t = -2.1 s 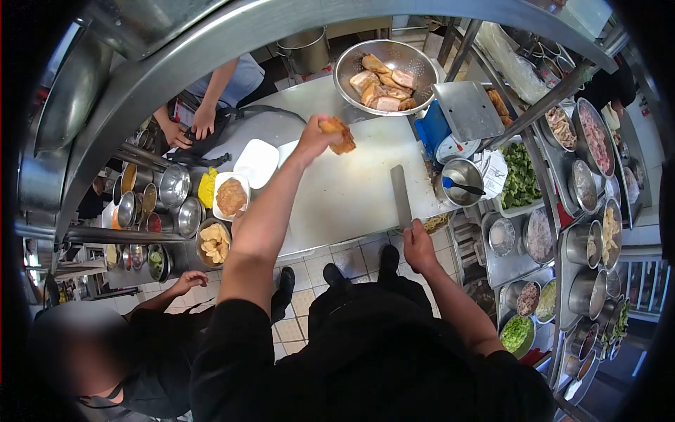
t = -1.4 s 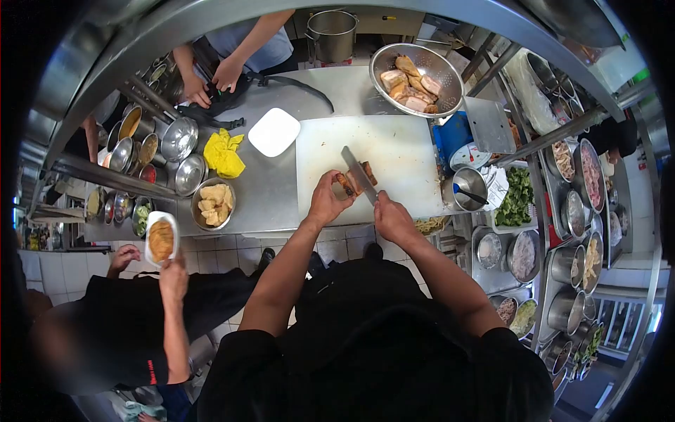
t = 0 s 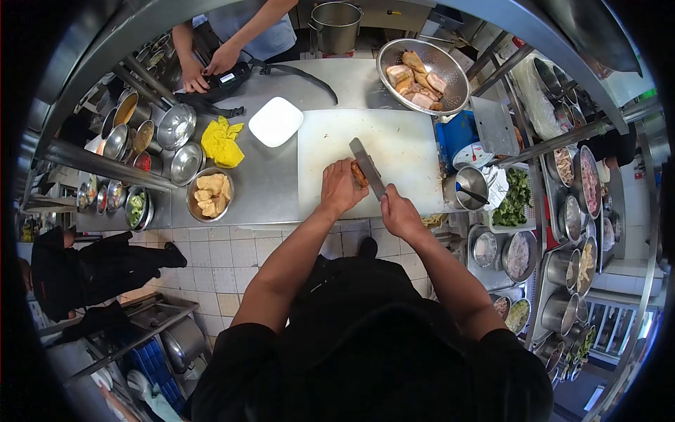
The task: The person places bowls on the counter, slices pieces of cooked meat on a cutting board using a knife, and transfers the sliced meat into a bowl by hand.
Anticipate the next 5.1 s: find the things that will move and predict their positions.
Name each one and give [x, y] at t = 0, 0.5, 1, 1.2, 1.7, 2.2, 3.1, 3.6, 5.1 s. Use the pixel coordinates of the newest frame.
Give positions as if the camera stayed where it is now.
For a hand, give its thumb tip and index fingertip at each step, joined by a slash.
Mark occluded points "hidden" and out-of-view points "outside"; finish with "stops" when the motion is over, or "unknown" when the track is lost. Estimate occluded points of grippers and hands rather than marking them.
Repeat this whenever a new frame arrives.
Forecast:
cleaver knife: [369, 171] [360, 170] [368, 184] [376, 196] [377, 166] [365, 161] [387, 212] [417, 198] [325, 174]
piece of cooked pork belly: [368, 167] [368, 167] [368, 167] [368, 167] [365, 173] [367, 167] [379, 160] [379, 165] [415, 153]
left hand: [366, 189]/[353, 159] [364, 192]/[349, 165] [352, 201]/[341, 172] [337, 209]/[335, 177] [369, 185]/[360, 163] [367, 184]/[356, 166] [373, 166]/[381, 138] [376, 165]/[382, 149] [334, 209]/[332, 191]
right hand: [386, 198]/[391, 195] [384, 200]/[384, 192] [389, 211]/[389, 207] [396, 222]/[400, 219] [394, 191]/[398, 190] [385, 189]/[386, 187] [407, 235]/[410, 232] [425, 224]/[427, 224] [346, 206]/[349, 199]

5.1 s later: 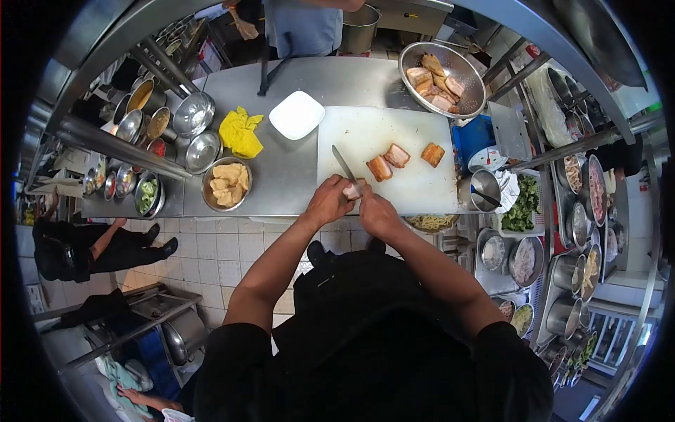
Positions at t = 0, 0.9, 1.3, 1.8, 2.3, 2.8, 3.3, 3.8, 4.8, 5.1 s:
cleaver knife: [346, 169] [355, 192] [359, 179] [365, 183] [402, 183] [422, 179] [389, 164] [386, 167] [393, 161] [403, 181]
piece of cooked pork belly: [379, 168] [379, 168] [379, 168] [379, 168] [379, 168] [393, 169] [397, 178] stops
left hand: [353, 204]/[351, 186] [352, 204]/[346, 189] [354, 199]/[347, 182] [360, 194]/[356, 181] [368, 191]/[362, 168] [379, 174]/[386, 151] [384, 192]/[387, 175] [385, 194]/[388, 177] [394, 187]/[392, 171] [394, 188]/[390, 174]
right hand: [366, 201]/[368, 195] [375, 216]/[377, 210] [376, 206]/[381, 203] [386, 207]/[386, 201] [411, 212]/[416, 208] [432, 204]/[436, 201] [403, 193]/[405, 189] [402, 198]/[403, 192] [408, 189]/[411, 186] [419, 205]/[418, 201]

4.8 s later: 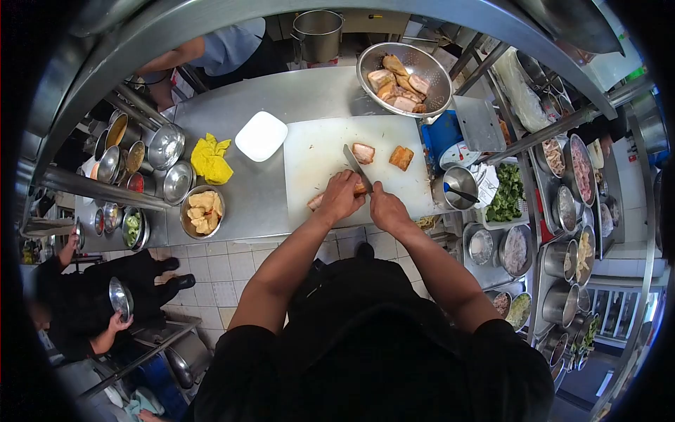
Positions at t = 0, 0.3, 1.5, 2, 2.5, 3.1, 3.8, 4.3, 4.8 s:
cleaver knife: [359, 171] [371, 190] [412, 195] [413, 197] [413, 198] [415, 197] [403, 179] [385, 172] [382, 168]
piece of cooked pork belly: [363, 153] [363, 153] [364, 138] [380, 159] [387, 179] stops
left hand: [363, 197]/[359, 181] [363, 198]/[358, 184] [356, 154]/[359, 133] [380, 171]/[377, 149] [387, 193]/[384, 171] [380, 196]/[376, 164] [371, 187]/[370, 168] [382, 195]/[378, 178] [379, 195]/[377, 177]
right hand: [377, 197]/[380, 194] [389, 212]/[389, 208] [424, 219]/[427, 216] [424, 221]/[426, 217] [426, 222]/[428, 219] [426, 221]/[427, 220] [416, 203]/[418, 198] [401, 198]/[403, 192] [400, 198]/[400, 188]

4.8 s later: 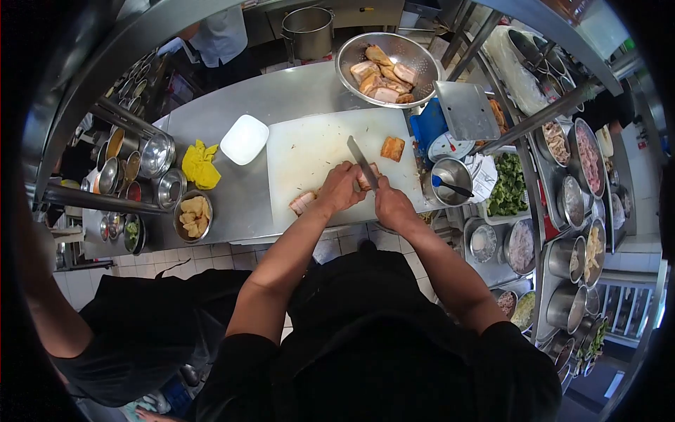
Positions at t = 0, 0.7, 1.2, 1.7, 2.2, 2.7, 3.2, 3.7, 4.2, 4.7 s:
cleaver knife: [364, 165] [379, 159] [381, 172] [405, 175] [424, 195] [396, 157] [391, 165] [379, 153] [375, 150] [391, 150]
piece of cooked pork belly: [367, 177] [371, 178] [374, 176] [379, 177] [366, 194] stops
piece of cooked pork belly: [392, 149] [392, 149] [392, 149] [392, 149] [392, 149] [385, 167] [388, 167] [389, 167] stops
left hand: [363, 193]/[360, 174] [369, 192]/[365, 172] [376, 188]/[372, 172] [387, 188]/[380, 160] [398, 167]/[385, 143] [382, 182]/[384, 160] [383, 182]/[384, 163] [380, 183]/[379, 166] [381, 184]/[379, 167] [394, 179]/[391, 161]
right hand: [383, 195]/[385, 184] [392, 194]/[395, 187] [400, 200]/[400, 192] [415, 205]/[419, 203] [428, 224]/[433, 224] [408, 187]/[412, 181] [407, 194]/[408, 183] [398, 184]/[400, 173] [392, 182]/[395, 175] [405, 176]/[410, 171]

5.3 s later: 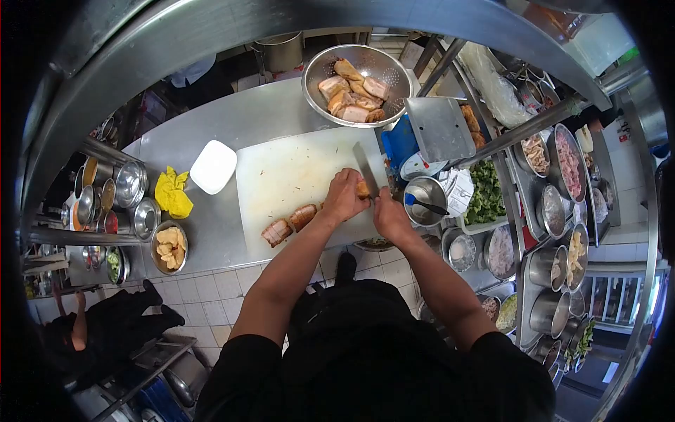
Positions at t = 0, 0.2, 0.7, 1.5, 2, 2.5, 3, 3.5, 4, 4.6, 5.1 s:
cleaver knife: [367, 171] [389, 176] [372, 159] stops
piece of cooked pork belly: [363, 189] [368, 190] [351, 190] [332, 210] [333, 205] [304, 216] [312, 215] [270, 223] [279, 230] [211, 169] [211, 169]
left hand: [368, 200]/[363, 181] [371, 199]/[367, 174] [351, 202]/[345, 180] [325, 221]/[319, 204] [322, 224]/[317, 200] [302, 236]/[291, 211] [305, 234]/[296, 213] [271, 240]/[256, 217] [276, 244]/[262, 228] [215, 184]/[198, 162] [213, 188]/[201, 185]
right hand: [379, 202]/[384, 196] [385, 207]/[391, 188] [364, 198]/[354, 178] [343, 224]/[336, 195] [340, 202]/[343, 197] [312, 212]/[313, 202] [316, 210]/[317, 202] [277, 215]/[279, 210] [284, 227]/[286, 217] [222, 178]/[216, 155] [226, 175]/[214, 149]

